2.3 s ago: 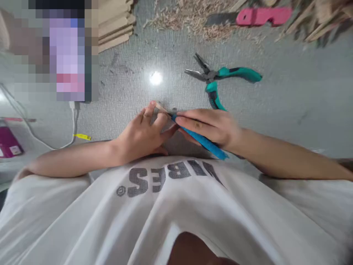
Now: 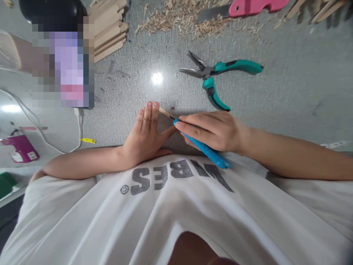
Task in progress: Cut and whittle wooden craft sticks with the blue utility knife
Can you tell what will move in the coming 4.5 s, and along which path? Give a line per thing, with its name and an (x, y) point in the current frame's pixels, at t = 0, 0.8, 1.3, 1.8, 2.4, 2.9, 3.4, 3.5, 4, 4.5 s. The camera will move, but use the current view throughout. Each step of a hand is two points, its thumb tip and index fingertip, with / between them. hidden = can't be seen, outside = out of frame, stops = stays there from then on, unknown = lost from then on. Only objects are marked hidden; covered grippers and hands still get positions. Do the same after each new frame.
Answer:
left hand: (201, 152)/(206, 119) (201, 151)/(201, 119) (201, 152)/(199, 120) (202, 152)/(200, 120) (201, 152)/(200, 120) (201, 152)/(204, 119) (200, 152)/(202, 120) (201, 152)/(202, 120) (200, 146)/(205, 119) (194, 134)/(212, 117)
right hand: (212, 130)/(207, 126) (211, 128)/(201, 129) (210, 129)/(200, 131) (210, 130)/(199, 129) (211, 129)/(200, 129) (212, 130)/(200, 129) (214, 130)/(202, 127) (215, 130)/(200, 128) (217, 131)/(203, 132) (217, 133)/(202, 135)

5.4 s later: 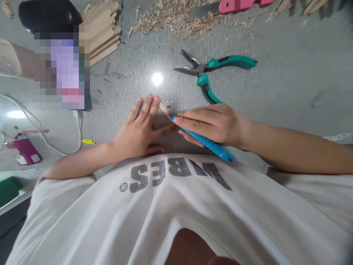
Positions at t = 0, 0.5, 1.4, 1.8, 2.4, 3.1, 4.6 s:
blue utility knife: (203, 140) (199, 143) (209, 144) (208, 147) (206, 150) (206, 150) (212, 141)
small wooden craft stick: (167, 113) (165, 120) (167, 127) (167, 128) (168, 127) (168, 127) (170, 125)
left hand: (191, 149)/(202, 118) (187, 138)/(184, 132) (197, 137)/(203, 112) (197, 137)/(203, 110) (198, 138)/(202, 110) (197, 138)/(202, 111) (196, 133)/(205, 107)
right hand: (211, 128)/(204, 123) (211, 133)/(201, 130) (210, 133)/(203, 134) (206, 133)/(211, 139) (212, 134)/(205, 137) (211, 136)/(205, 138) (206, 132)/(216, 137)

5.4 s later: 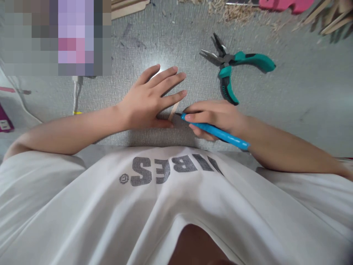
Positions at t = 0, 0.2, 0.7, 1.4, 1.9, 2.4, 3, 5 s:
blue utility knife: (213, 132) (217, 126) (217, 126) (228, 127) (227, 127) (226, 126) (225, 126) (237, 109)
small wooden craft stick: (174, 110) (174, 110) (176, 110) (181, 114) (181, 114) (180, 113) (178, 113) (175, 109)
left hand: (200, 121)/(215, 96) (201, 122)/(218, 96) (201, 119)/(218, 93) (202, 118)/(217, 93) (201, 117)/(217, 93) (202, 118)/(216, 94) (206, 117)/(216, 93) (202, 119)/(216, 95)
right hand: (212, 119)/(223, 129) (219, 125)/(213, 122) (218, 121)/(211, 117) (214, 118)/(219, 120) (214, 119)/(216, 121) (215, 119)/(216, 117) (216, 121)/(216, 122) (217, 111)/(219, 107)

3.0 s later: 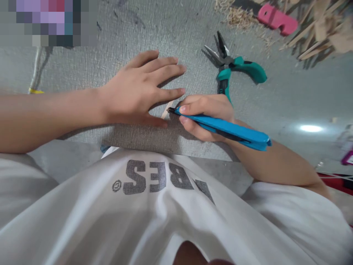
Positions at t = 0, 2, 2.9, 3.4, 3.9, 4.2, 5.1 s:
blue utility knife: (220, 127) (234, 110) (233, 113) (231, 116) (237, 110) (232, 113) (231, 112)
left hand: (199, 117)/(211, 94) (193, 120)/(210, 96) (194, 121)/(212, 92) (194, 120)/(213, 93) (194, 122)/(211, 92) (199, 129)/(209, 97) (192, 126)/(212, 94)
right hand: (210, 121)/(210, 122) (213, 110)/(214, 107) (214, 111)/(212, 108) (212, 114)/(214, 111) (215, 111)/(213, 107) (212, 112)/(209, 107) (214, 112)/(214, 110)

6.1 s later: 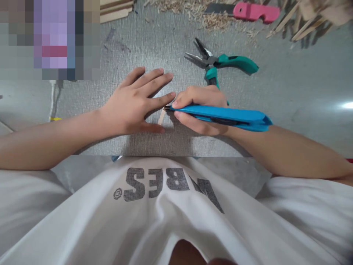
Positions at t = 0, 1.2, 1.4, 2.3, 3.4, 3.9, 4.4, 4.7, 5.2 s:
blue utility knife: (219, 116) (213, 107) (214, 103) (222, 104) (210, 111) (205, 117) (204, 121) (204, 122) (203, 126)
small wooden craft stick: (163, 115) (157, 100) (155, 101) (160, 93) (166, 96) stops
left hand: (196, 133)/(204, 102) (195, 112)/(187, 96) (189, 128)/(192, 111) (176, 139)/(203, 113) (178, 140)/(203, 113) (180, 141)/(199, 114) (184, 145)/(201, 112) (185, 147)/(201, 112) (187, 148)/(203, 111)
right hand: (203, 119)/(203, 115) (203, 108)/(210, 100) (208, 102)/(214, 96) (208, 98)/(215, 96) (203, 103)/(208, 101) (197, 107)/(199, 106) (197, 111)/(198, 110) (201, 110)/(199, 113) (201, 113)/(201, 114)

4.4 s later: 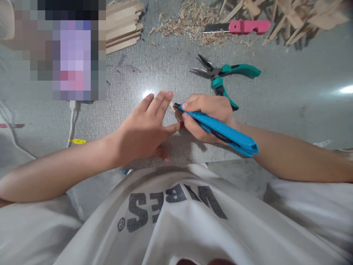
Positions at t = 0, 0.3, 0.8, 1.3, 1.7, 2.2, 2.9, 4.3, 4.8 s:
blue utility knife: (217, 130) (217, 131) (217, 135) (218, 138) (236, 138) (223, 127) (220, 131) hidden hidden
left hand: (196, 155)/(210, 121) (198, 157)/(210, 120) (199, 157)/(211, 119) (198, 156)/(209, 119) (195, 156)/(215, 113) (199, 155)/(208, 120) (199, 154)/(211, 119) (198, 153)/(207, 118) (199, 152)/(208, 117)
right hand: (208, 121)/(209, 119) (213, 120)/(212, 123) (212, 122)/(212, 123) (215, 124)/(215, 125) (220, 122)/(232, 128) (214, 116)/(216, 117) (213, 118)/(214, 119) unknown

